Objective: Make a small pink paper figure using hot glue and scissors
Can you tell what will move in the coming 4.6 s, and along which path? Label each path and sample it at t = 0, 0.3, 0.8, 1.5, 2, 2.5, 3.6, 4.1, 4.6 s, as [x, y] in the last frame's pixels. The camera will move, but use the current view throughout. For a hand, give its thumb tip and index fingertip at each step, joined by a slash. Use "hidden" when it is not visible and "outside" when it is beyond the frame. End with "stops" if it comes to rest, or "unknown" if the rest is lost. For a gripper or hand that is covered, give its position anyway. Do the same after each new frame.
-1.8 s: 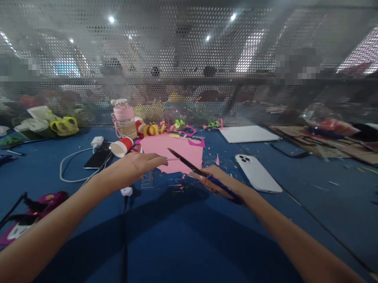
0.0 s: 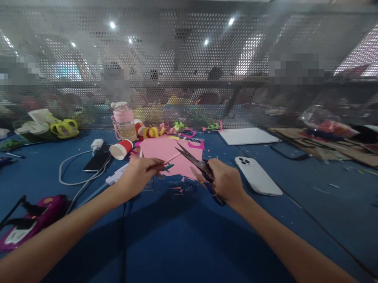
blue-handled scissors: [204, 171] [204, 170] [203, 172] [191, 161] [213, 158] [218, 150] [185, 185] [203, 180] [179, 176]
thin pink paper strip: [172, 159] [172, 159] [170, 158] [158, 160] [165, 162] [170, 189] [172, 190] [167, 188] [168, 185]
left hand: [163, 165]/[167, 167] [163, 166]/[166, 168] [161, 166]/[164, 169] [156, 166]/[154, 173] [163, 171]/[161, 174] [180, 189]/[173, 191] [175, 188]/[175, 191] [171, 190]/[166, 195] [169, 186]/[171, 186]
right hand: [197, 169]/[207, 175] [198, 169]/[206, 172] [194, 170]/[203, 177] [184, 159]/[193, 161] [215, 159]/[219, 162] [210, 144]/[212, 148] [188, 168]/[192, 164] [214, 164]/[208, 156] [177, 166]/[170, 178]

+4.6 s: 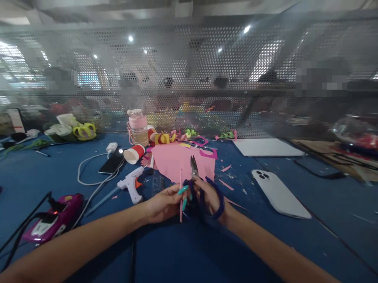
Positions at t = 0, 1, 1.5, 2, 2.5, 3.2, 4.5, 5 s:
blue-handled scissors: [198, 187] [244, 182] stops
thin pink paper strip: [181, 193] [197, 211] [202, 212] [185, 189] [184, 187] hidden hidden [179, 192]
large pink paper sheet: [183, 163] [182, 163] [203, 166] [212, 167] stops
left hand: [184, 195]/[185, 194] [189, 225]/[190, 226] [191, 224]/[192, 228] [178, 199]/[180, 207] [181, 195]/[180, 204] unknown
right hand: [191, 174]/[183, 185] [166, 180]/[164, 159] [197, 179]/[187, 174] [153, 145]/[159, 144] [159, 149]/[162, 146] [191, 168]/[188, 166] unknown

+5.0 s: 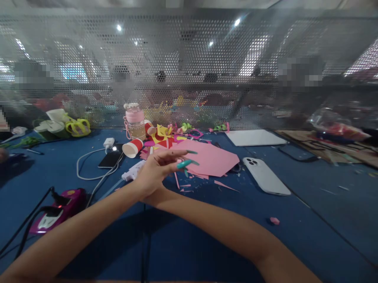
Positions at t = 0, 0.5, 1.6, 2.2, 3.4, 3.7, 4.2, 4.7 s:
white hot glue gun: [133, 172] [177, 132] [208, 171] [204, 176] stops
left hand: [184, 164]/[185, 153] [184, 165]/[191, 160] [171, 171]/[172, 168] stops
right hand: [144, 152]/[133, 147] [181, 147]/[181, 143] [202, 172]/[198, 182] [197, 177]/[196, 189] [194, 178]/[203, 195] [194, 178]/[197, 190] stops

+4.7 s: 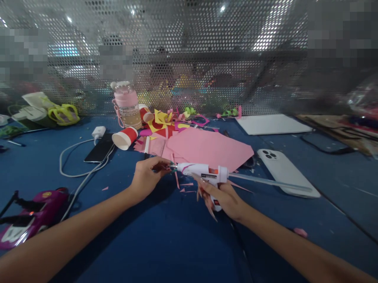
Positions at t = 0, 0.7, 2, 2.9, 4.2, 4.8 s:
thin pink paper strip: [177, 179] [177, 179] [177, 179] [177, 179] [177, 166] [187, 171]
white hot glue gun: [206, 175] [206, 175] [206, 174] [211, 170] [126, 164] [126, 164]
left hand: [169, 169]/[170, 164] [169, 169]/[170, 164] [169, 169]/[168, 156] [167, 166]/[165, 155] [160, 155]/[161, 151] [167, 165]/[165, 159]
right hand: [196, 180]/[198, 192] [198, 179]/[202, 193] [198, 178]/[199, 191] [207, 173]/[198, 181] [180, 178]/[179, 177] [186, 172]/[196, 180]

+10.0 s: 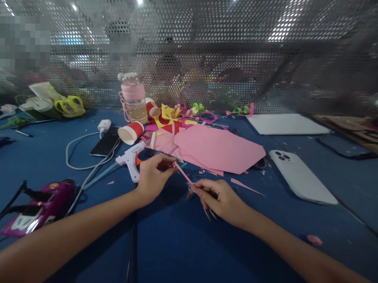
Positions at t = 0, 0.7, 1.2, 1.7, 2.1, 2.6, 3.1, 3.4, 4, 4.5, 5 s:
thin pink paper strip: [185, 175] [184, 175] [185, 174] [188, 174] [197, 175] [190, 180] [189, 178] [189, 177] [192, 174] [186, 169] [179, 169]
left hand: [177, 166]/[176, 161] [177, 166]/[176, 161] [178, 167]/[176, 162] [179, 170]/[177, 154] [173, 166]/[179, 147] [177, 163]/[183, 152] [176, 163]/[185, 156] [176, 164]/[181, 151] [191, 156]/[186, 162] [186, 149]/[182, 152] [177, 142]/[170, 148]
right hand: [191, 188]/[188, 197] [191, 188]/[188, 199] [191, 187]/[187, 199] [193, 184]/[189, 194] [199, 176]/[194, 186] [195, 185]/[190, 196] [197, 183]/[191, 196] [198, 182]/[192, 194] [195, 171]/[186, 179] [185, 182]/[183, 186] [217, 161]/[201, 176]

